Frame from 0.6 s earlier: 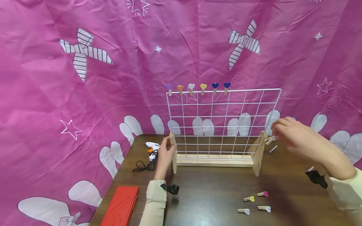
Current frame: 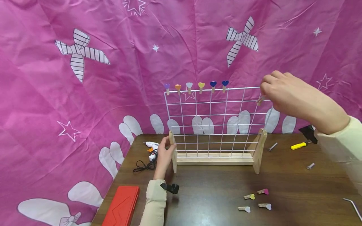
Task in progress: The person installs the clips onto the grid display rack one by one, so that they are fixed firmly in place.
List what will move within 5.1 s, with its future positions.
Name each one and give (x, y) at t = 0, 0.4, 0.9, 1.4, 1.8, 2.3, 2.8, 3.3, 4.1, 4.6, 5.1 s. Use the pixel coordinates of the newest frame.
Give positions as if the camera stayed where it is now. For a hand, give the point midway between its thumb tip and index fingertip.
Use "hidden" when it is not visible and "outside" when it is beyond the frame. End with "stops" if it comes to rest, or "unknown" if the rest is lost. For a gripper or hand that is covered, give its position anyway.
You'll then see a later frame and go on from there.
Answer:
wooden clip with white heart: (262, 99) (250, 86) (239, 86) stops
wooden clip with pink heart: (264, 191) (264, 191) (264, 191) (264, 191) (264, 191) (264, 191) (264, 191) (264, 191) (265, 193) (266, 188) (267, 167)
right hand: (271, 97) (257, 82) (244, 80) (241, 81) (262, 99) (273, 134) (271, 165) (265, 186) (267, 195) (266, 189) (265, 167)

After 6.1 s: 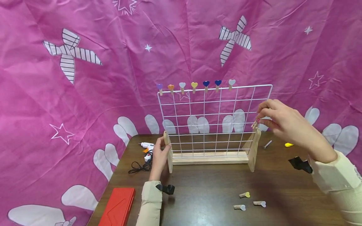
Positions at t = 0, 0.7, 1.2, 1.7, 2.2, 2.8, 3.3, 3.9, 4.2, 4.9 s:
wooden clip with pink heart: (256, 124) (250, 90) (246, 83) stops
right hand: (258, 122) (256, 86) (250, 81) (244, 83) (248, 88) (256, 130) (256, 159) (258, 198) (262, 207) (262, 207)

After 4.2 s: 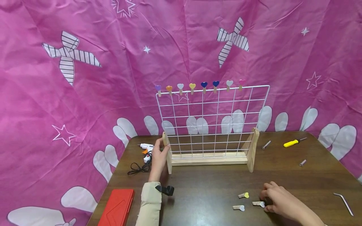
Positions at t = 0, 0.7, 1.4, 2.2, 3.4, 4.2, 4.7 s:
wooden clip with white heart: (259, 203) (259, 204) (258, 191) (256, 157) (259, 92) (252, 84) (252, 83)
right hand: (261, 207) (260, 207) (259, 191) (257, 156) (264, 90) (254, 81) (257, 83)

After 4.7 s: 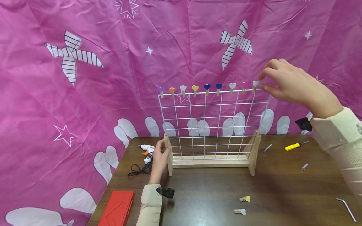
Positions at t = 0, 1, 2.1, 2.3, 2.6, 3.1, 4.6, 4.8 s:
wooden clip with yellow heart: (245, 199) (245, 199) (246, 200) (246, 200) (246, 200) (247, 196) (269, 121) (270, 108)
right hand: (260, 86) (256, 165) (246, 203) (246, 203) (249, 203) (248, 196) (271, 121) (274, 108)

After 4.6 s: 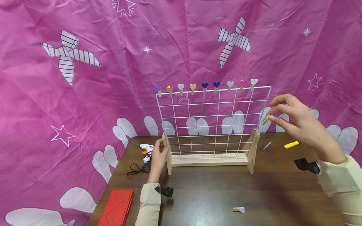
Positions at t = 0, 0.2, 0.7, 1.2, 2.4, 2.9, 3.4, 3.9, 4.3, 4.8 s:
wooden clip with yellow heart: (267, 119) (268, 106) (267, 82) (263, 83) stops
wooden clip with white heart: (239, 209) (239, 209) (239, 209) (239, 209) (239, 209) (239, 209) (239, 209) (239, 211) (239, 199) (258, 151)
right hand: (269, 119) (272, 106) (272, 82) (264, 82) (258, 157) (241, 203) (243, 214) (241, 213) (241, 202) (259, 151)

